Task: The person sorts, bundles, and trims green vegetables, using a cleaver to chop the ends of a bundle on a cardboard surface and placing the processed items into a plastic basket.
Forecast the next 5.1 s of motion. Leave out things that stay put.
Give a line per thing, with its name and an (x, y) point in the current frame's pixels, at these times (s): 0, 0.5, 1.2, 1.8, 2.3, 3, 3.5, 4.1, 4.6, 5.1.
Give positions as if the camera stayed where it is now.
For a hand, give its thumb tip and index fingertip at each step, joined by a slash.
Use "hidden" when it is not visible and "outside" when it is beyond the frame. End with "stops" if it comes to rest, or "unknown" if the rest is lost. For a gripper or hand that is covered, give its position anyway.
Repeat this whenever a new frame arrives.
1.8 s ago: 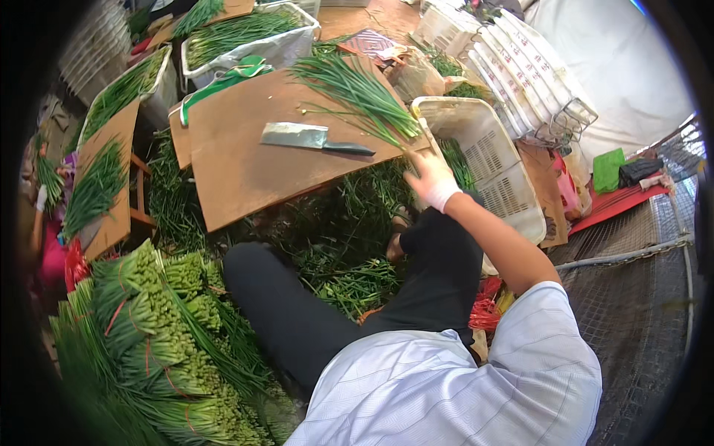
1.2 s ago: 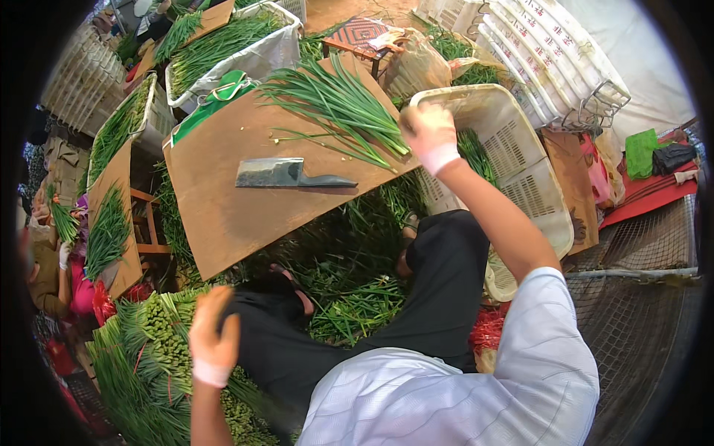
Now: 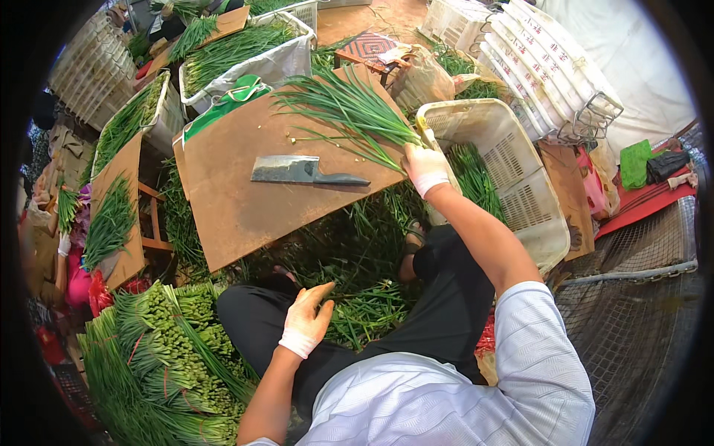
small bunch of green chives: (355, 111) (355, 111) (355, 111) (355, 111) (356, 110) (376, 145) (308, 221) (330, 238) (327, 211) (257, 236)
left hand: (331, 303)/(331, 287) (336, 302)/(337, 284) (338, 306)/(339, 287) (337, 303)/(337, 288) (337, 300)/(336, 286) (366, 276)/(360, 251) (351, 297)/(342, 278) (351, 305)/(332, 286) (345, 299)/(329, 284) (288, 323)/(304, 296)
right hand: (407, 158)/(411, 155) (408, 154)/(410, 146) (409, 142)/(410, 138) (423, 303)/(417, 282) (393, 152)/(402, 106) (388, 209)/(385, 188) (357, 320)/(359, 289) (354, 230)/(341, 216) (374, 278)/(375, 276) (365, 275)/(358, 252)

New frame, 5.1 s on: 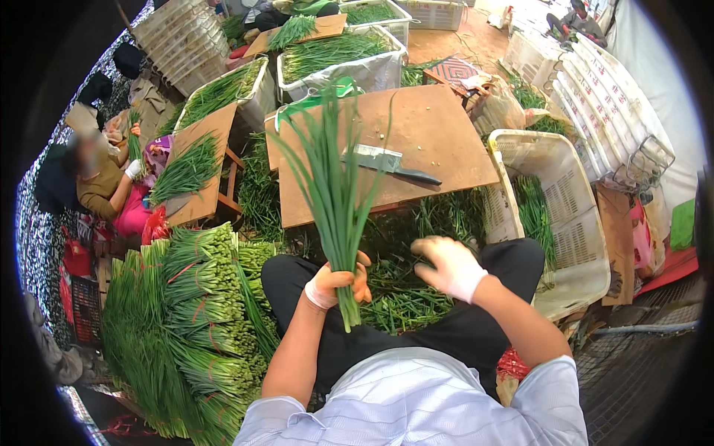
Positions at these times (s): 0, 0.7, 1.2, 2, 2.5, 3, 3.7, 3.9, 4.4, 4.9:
small bunch of green chives: (336, 201) (340, 145) (357, 146) stops
cleaver with dark handle: (385, 163) (472, 139) (439, 138) stops
large bunch of green chives: hidden hidden hidden (486, 219) (484, 227) (486, 218) (490, 225) (493, 225) (546, 220) (554, 215)
left hand: (344, 275)/(364, 258) (340, 177)/(330, 182) (337, 161)/(319, 142) (410, 151)/(406, 140) (431, 154)/(427, 147) (420, 158)/(416, 151) (415, 166)/(413, 158) (417, 165)/(415, 158) (415, 183)/(413, 174) (499, 198)/(504, 193)
right hand: (420, 254)/(419, 233) (460, 162)/(458, 158) (547, 210)/(551, 198) (497, 193)/(507, 193) (478, 192)/(487, 188) (481, 182)/(478, 187) (480, 191)/(478, 185) (486, 188)/(486, 182) (556, 194)/(559, 185) (566, 191)/(568, 178)

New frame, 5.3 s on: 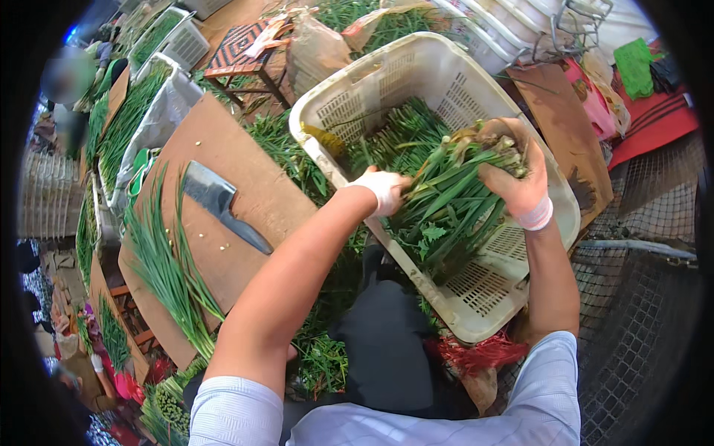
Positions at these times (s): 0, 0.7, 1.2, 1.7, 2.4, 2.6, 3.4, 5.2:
large bunch of green chives: (460, 187) (642, 245) (281, 354) (250, 343) (268, 365) (273, 364) (287, 300) (145, 396)
left hand: (386, 206)/(390, 199) (450, 365)/(467, 291) (239, 360)/(305, 339) (258, 402)/(282, 368) (282, 430)/(301, 389) (284, 424)/(308, 390) (246, 390)/(244, 369) (85, 396)/(81, 382)

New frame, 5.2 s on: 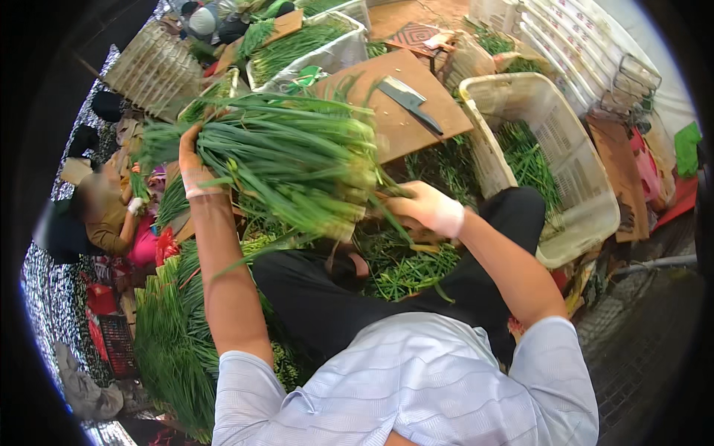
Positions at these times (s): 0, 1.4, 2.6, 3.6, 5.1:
large bunch of green chives: (284, 156) (280, 165) (287, 195) (271, 193) (284, 189)
left hand: (197, 122)/(210, 110) (200, 181)/(215, 164) (220, 174)/(238, 165) (231, 178)/(247, 172) (199, 190)/(213, 177)
right hand: (387, 208)/(379, 208) (346, 178)/(339, 179) (350, 174)/(353, 163) (352, 153)/(342, 167) (329, 203)/(334, 192)

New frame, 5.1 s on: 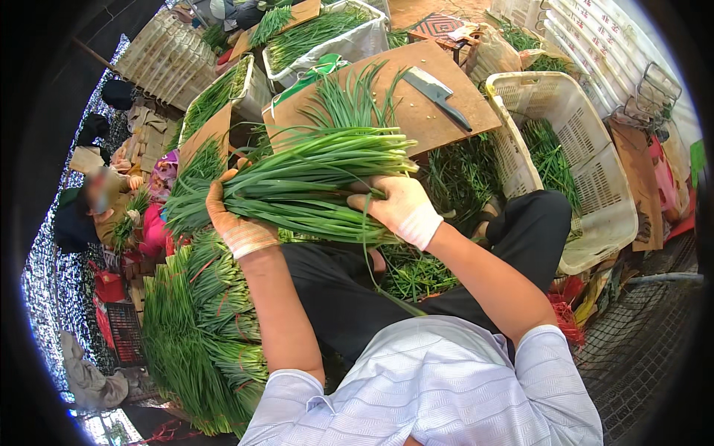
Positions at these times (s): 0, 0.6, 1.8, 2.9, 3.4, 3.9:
large bunch of green chives: (303, 184) (295, 190) (296, 188) (293, 193) (315, 188) (289, 197)
left hand: (212, 184)/(227, 169) (211, 186)/(226, 173) (228, 177)/(246, 165) (259, 167)/(283, 159) (297, 165)/(304, 156) (206, 188)/(221, 184)
right hand: (353, 201)/(357, 189) (379, 159)/(381, 170) (344, 201)/(342, 189) (301, 189)/(293, 169) (305, 127)/(303, 133) (514, 106)/(506, 117)

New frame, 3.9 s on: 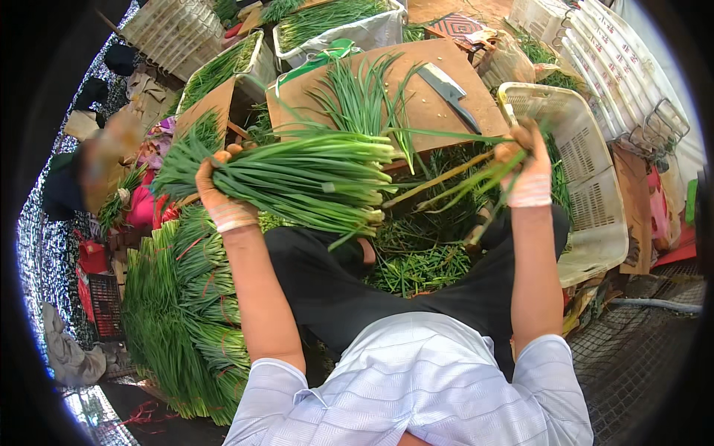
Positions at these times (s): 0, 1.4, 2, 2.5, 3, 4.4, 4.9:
left hand: (205, 161)/(222, 157) (208, 160)/(220, 151) (197, 171)/(211, 159) (201, 172)/(213, 162) (206, 174)/(218, 164) (209, 173)/(225, 162) (213, 176)/(228, 165)
right hand: (532, 118)/(522, 128) (357, 224)/(353, 208) (352, 201)/(358, 219) (390, 195)/(388, 200) (377, 209)/(369, 205) (349, 202)/(345, 210) (420, 194)/(411, 191)

